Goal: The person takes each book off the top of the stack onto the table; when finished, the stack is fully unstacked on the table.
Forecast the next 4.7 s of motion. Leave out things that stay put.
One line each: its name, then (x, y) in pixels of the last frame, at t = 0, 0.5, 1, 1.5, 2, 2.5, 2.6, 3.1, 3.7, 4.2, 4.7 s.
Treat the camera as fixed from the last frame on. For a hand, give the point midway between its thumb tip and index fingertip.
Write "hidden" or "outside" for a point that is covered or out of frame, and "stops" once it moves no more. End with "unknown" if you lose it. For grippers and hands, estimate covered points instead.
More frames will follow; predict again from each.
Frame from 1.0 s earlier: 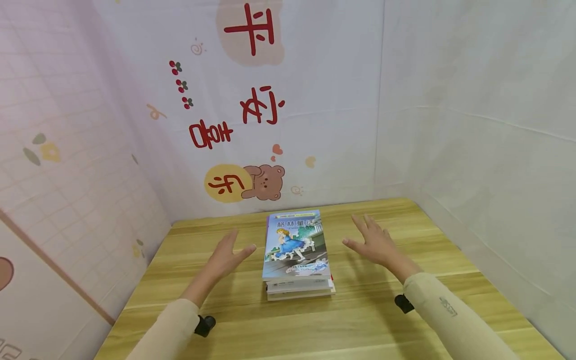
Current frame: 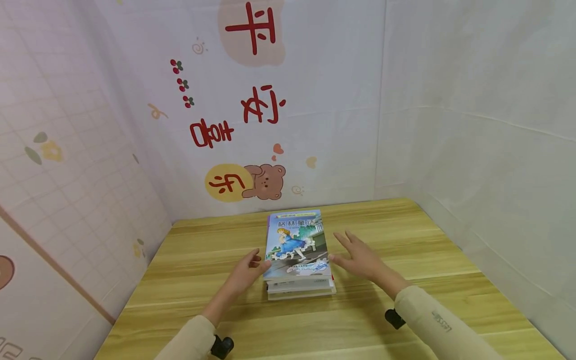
blue fairy tale book with girl on cover: (296, 243) (296, 243) (296, 243) (292, 244) (289, 247) (289, 247) (289, 247) (288, 247) (282, 246) (242, 229) (207, 229)
left hand: (263, 257) (271, 262) (272, 264) (265, 263) (260, 267) (258, 268) (258, 268) (257, 268) (249, 265) (214, 252) (179, 245)
right hand: (334, 246) (330, 251) (327, 253) (328, 253) (327, 258) stops

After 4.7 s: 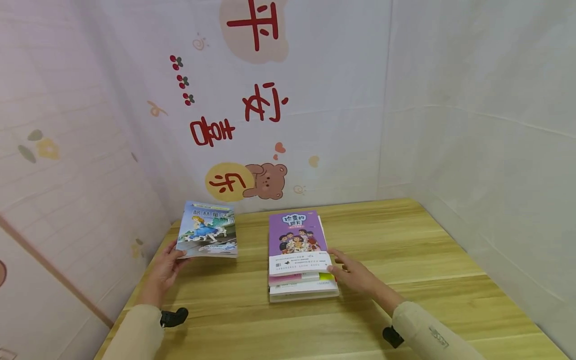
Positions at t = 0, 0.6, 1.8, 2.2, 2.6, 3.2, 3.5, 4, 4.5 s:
blue fairy tale book with girl on cover: (208, 229) (197, 243) stops
purple book: (298, 242) (298, 242) (298, 242) (298, 242) (298, 242) (295, 242) (294, 241) (290, 242) (283, 243)
left hand: (180, 246) (160, 252) (261, 256) (274, 264) (275, 267) (267, 264) (268, 263) (259, 261) (251, 260)

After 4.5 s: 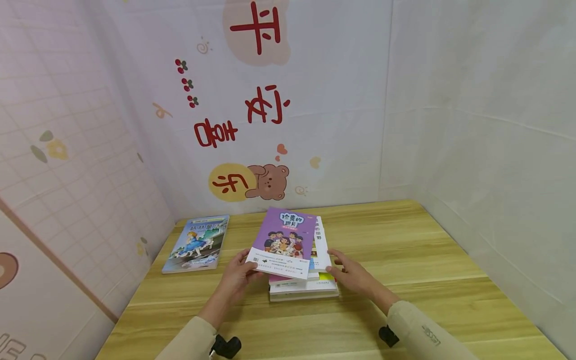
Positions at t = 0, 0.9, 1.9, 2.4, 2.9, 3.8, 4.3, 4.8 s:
purple book: (284, 243) (255, 224) (244, 229) (243, 235) stops
light blue book with landscape cover: (320, 245) (320, 245) (320, 245) (320, 245) (320, 245) (320, 245) (299, 249) (294, 253)
left hand: (252, 259) (228, 243) (219, 241) (223, 247) (229, 236) (271, 257) (275, 260) (271, 264)
right hand: (328, 261) (328, 262) (327, 262) (327, 263) (328, 262) (327, 262) (325, 264) (329, 273)

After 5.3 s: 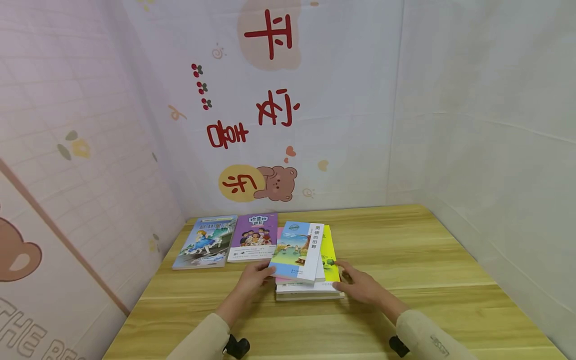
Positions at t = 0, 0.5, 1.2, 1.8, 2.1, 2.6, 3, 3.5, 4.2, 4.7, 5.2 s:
light blue book with landscape cover: (297, 250) (293, 251) (280, 249) (269, 251) (255, 253) (229, 252) (208, 259) (181, 287) (181, 299) stops
left hand: (274, 266) (270, 264) (257, 264) (243, 266) (225, 269) (199, 271) (174, 282) (143, 310) (146, 304) (190, 275) (233, 261)

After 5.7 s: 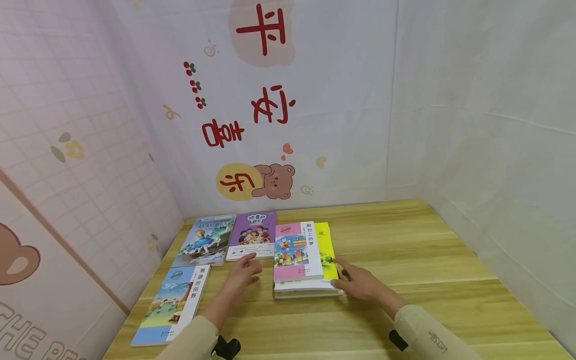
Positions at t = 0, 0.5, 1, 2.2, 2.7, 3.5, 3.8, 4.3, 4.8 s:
pink book: (297, 250) (297, 250) (296, 249) (294, 250) (287, 252) (283, 254) (281, 255) (274, 255) (254, 255)
left hand: (257, 260) (270, 264) (276, 266) (277, 265) (269, 263) (261, 266) (259, 267) (251, 270) (229, 272)

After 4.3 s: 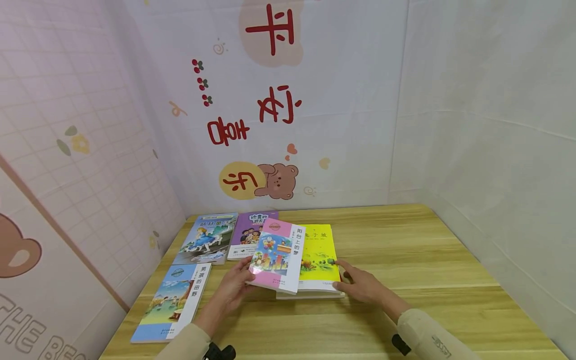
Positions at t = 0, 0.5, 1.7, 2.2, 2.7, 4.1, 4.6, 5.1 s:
pink book: (278, 255) (258, 255) (236, 289) stops
left hand: (253, 270) (232, 271) (207, 305) (211, 296) (228, 278) (274, 273) (275, 276) (275, 278)

